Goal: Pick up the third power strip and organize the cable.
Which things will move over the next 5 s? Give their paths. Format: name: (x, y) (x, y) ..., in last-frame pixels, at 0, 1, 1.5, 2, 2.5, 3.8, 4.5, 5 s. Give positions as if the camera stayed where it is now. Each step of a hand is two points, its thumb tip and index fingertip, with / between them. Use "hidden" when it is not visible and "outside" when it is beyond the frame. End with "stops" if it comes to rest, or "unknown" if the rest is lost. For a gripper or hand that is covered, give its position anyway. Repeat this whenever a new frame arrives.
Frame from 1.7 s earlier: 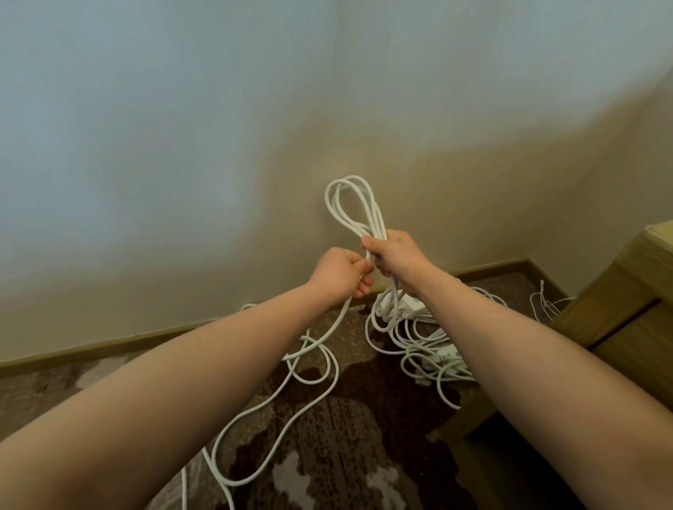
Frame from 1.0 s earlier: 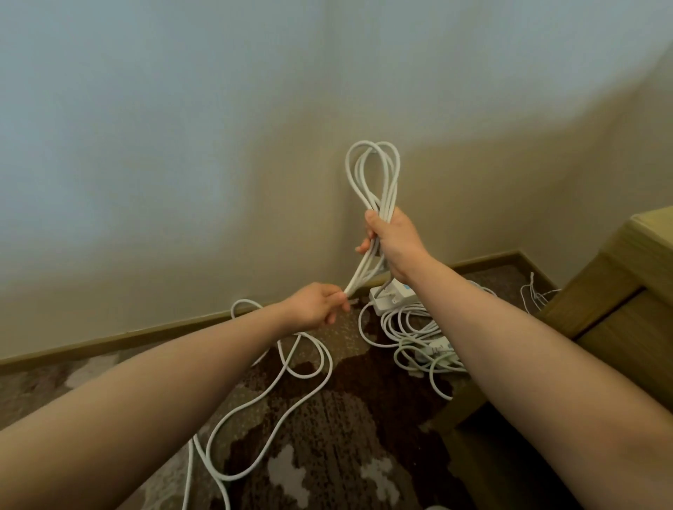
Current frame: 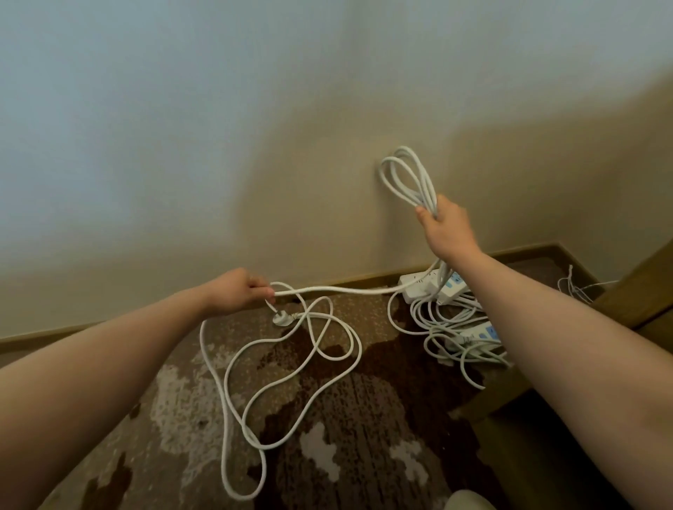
white power strip with blue sockets and long cable: (426, 197) (387, 238) (385, 238) (434, 202) (424, 200) (401, 203) (414, 214) (418, 206)
left hand: (275, 290)/(274, 301) (366, 230)/(347, 237) (332, 208)/(323, 219) (287, 234)/(292, 250) (315, 223)/(320, 244) (417, 288)/(411, 292) (336, 298)/(340, 308) (362, 326)/(355, 333)
right hand: (419, 205)/(418, 205) (373, 254)/(393, 260) (373, 250)/(393, 263) (416, 204)/(426, 227) (411, 204)/(412, 228) (396, 209)/(392, 234) (406, 227)/(404, 229) (409, 217)/(407, 221)

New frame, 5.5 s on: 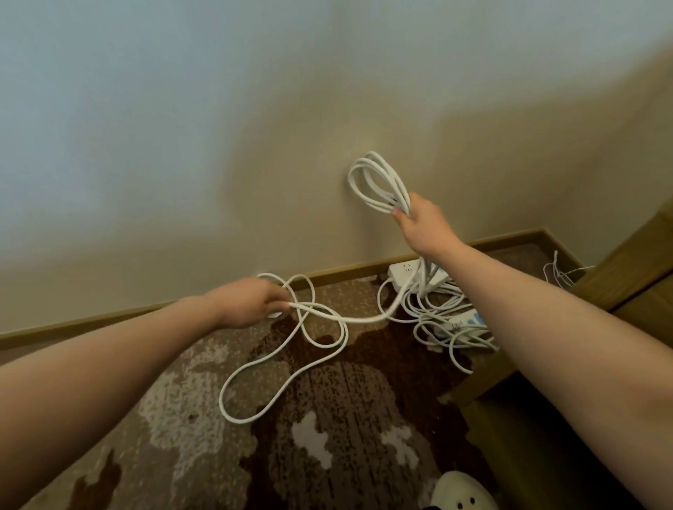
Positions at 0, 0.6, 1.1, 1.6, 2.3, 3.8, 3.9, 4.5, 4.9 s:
white power strip with blue sockets and long cable: (401, 198) (381, 217) (378, 221) (403, 202) (434, 185) (403, 202) (402, 203) (413, 200) (425, 199)
left hand: (290, 305)/(288, 313) (375, 228)/(366, 239) (337, 210)/(322, 212) (310, 229)/(315, 243) (238, 168)/(232, 190) (376, 260)/(387, 271) (379, 262)/(391, 272) (313, 282)/(310, 305) (251, 264)/(238, 283)
right hand: (394, 207)/(393, 201) (367, 224)/(366, 237) (362, 228)/(372, 240) (385, 205)/(396, 226) (417, 184)/(418, 207) (382, 214)/(389, 221) (380, 216)/(385, 221) (387, 212)/(397, 201) (402, 210)/(412, 205)

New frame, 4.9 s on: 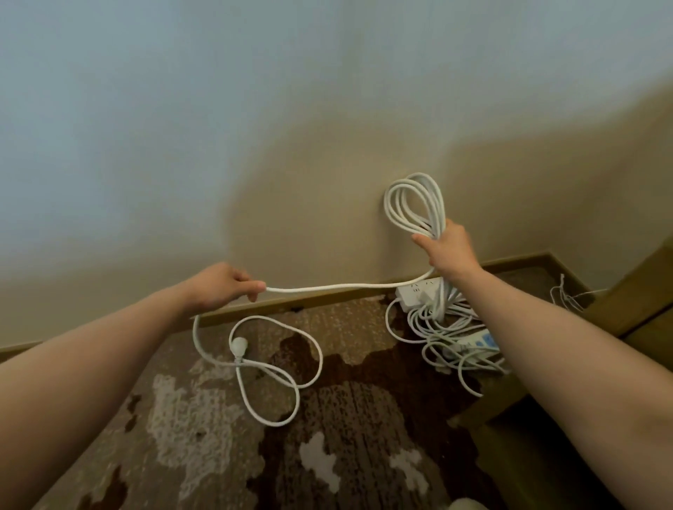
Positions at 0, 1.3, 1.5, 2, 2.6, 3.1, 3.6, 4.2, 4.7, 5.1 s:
white power strip with blue sockets and long cable: (435, 223) (405, 282) (405, 284) (398, 250) (403, 236) (434, 220) (422, 221) (411, 224) (409, 225) (422, 219)
left hand: (267, 283)/(254, 300) (382, 256)/(364, 272) (373, 249)/(363, 268) (348, 242)/(344, 258) (321, 236)/(322, 250) (274, 210)/(270, 229) (271, 206)/(273, 231) (349, 239)/(355, 262) (391, 254)/(398, 279) (386, 276)/(395, 294)
right hand: (413, 233)/(422, 228) (378, 245)/(383, 277) (380, 241)/(377, 277) (379, 265)/(392, 276) (386, 242)/(401, 261) (415, 219)/(421, 245) (406, 223)/(407, 246) (393, 228)/(397, 250) (386, 233)/(384, 249) (397, 233)/(399, 239)

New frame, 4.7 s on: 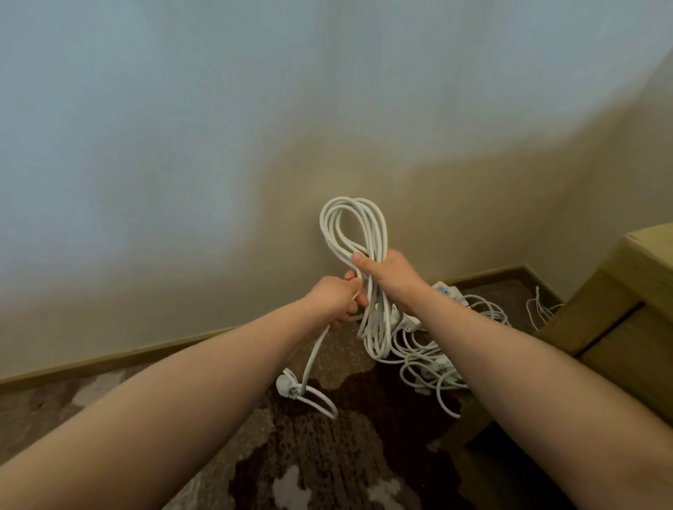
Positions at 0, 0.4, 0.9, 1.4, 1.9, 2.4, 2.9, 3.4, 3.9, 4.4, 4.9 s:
white power strip with blue sockets and long cable: (374, 247) (388, 240) (390, 240) (403, 233) (404, 231) (402, 235) (394, 238) (367, 260) (367, 264) (368, 261) (372, 257)
left hand: (358, 277)/(365, 302) (354, 298)/(363, 318) (341, 313)/(344, 339) (265, 300)/(247, 318) (270, 322)/(254, 348) (324, 359)/(302, 380) (261, 308)/(264, 318) (359, 339)/(352, 344) (360, 301)/(349, 317) (359, 283)/(346, 297) (319, 293)/(309, 296)
right hand: (352, 256)/(351, 271) (365, 254)/(367, 260) (371, 251)/(375, 251) (387, 243)/(391, 244) (388, 241)/(391, 241) (382, 245)/(386, 245) (381, 247)/(385, 241) (356, 276)/(361, 272) (354, 280)/(360, 285) (347, 281)/(347, 284) (347, 269)/(357, 278)

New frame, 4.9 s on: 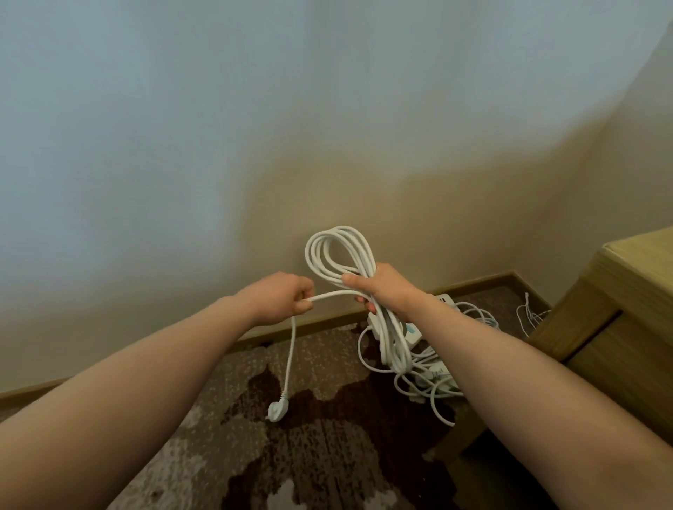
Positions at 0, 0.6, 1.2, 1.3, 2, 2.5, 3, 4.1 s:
white power strip with blue sockets and long cable: (364, 267) (365, 271) (366, 262) (369, 258) (375, 251) (371, 258) (377, 258) (402, 247)
left hand: (312, 304)/(302, 306) (295, 288)/(303, 290) (260, 220)/(267, 230) (261, 257)/(267, 273) (357, 299)/(356, 320) (349, 301)/(353, 304) (334, 321)/(349, 317) (244, 340)/(252, 350)
right hand: (339, 279)/(350, 288) (346, 281)/(358, 284) (349, 265)/(353, 284) (350, 259)/(352, 278) (357, 251)/(360, 274) (348, 268)/(355, 277) (360, 279)/(365, 270) (389, 259)/(390, 254)

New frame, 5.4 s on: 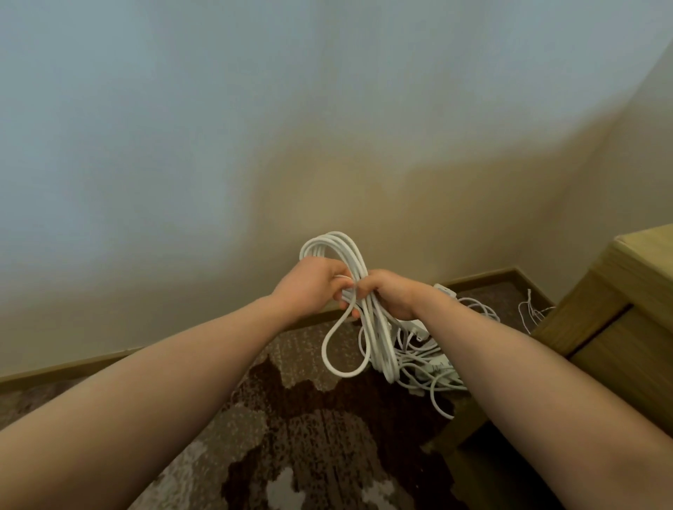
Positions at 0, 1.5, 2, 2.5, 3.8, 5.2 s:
white power strip with blue sockets and long cable: (360, 276) (363, 294) (386, 303) (405, 323) (389, 314) (434, 306)
left hand: (350, 278)/(348, 286) (338, 292)/(328, 282) (358, 286)/(349, 269) (399, 344)/(395, 318) (375, 335)/(370, 330) (415, 312)/(417, 285)
right hand: (357, 302)/(341, 303) (343, 314)/(352, 307) (368, 308)/(375, 309) (401, 305)/(401, 307) (444, 326)/(441, 322) (434, 335)/(465, 334)

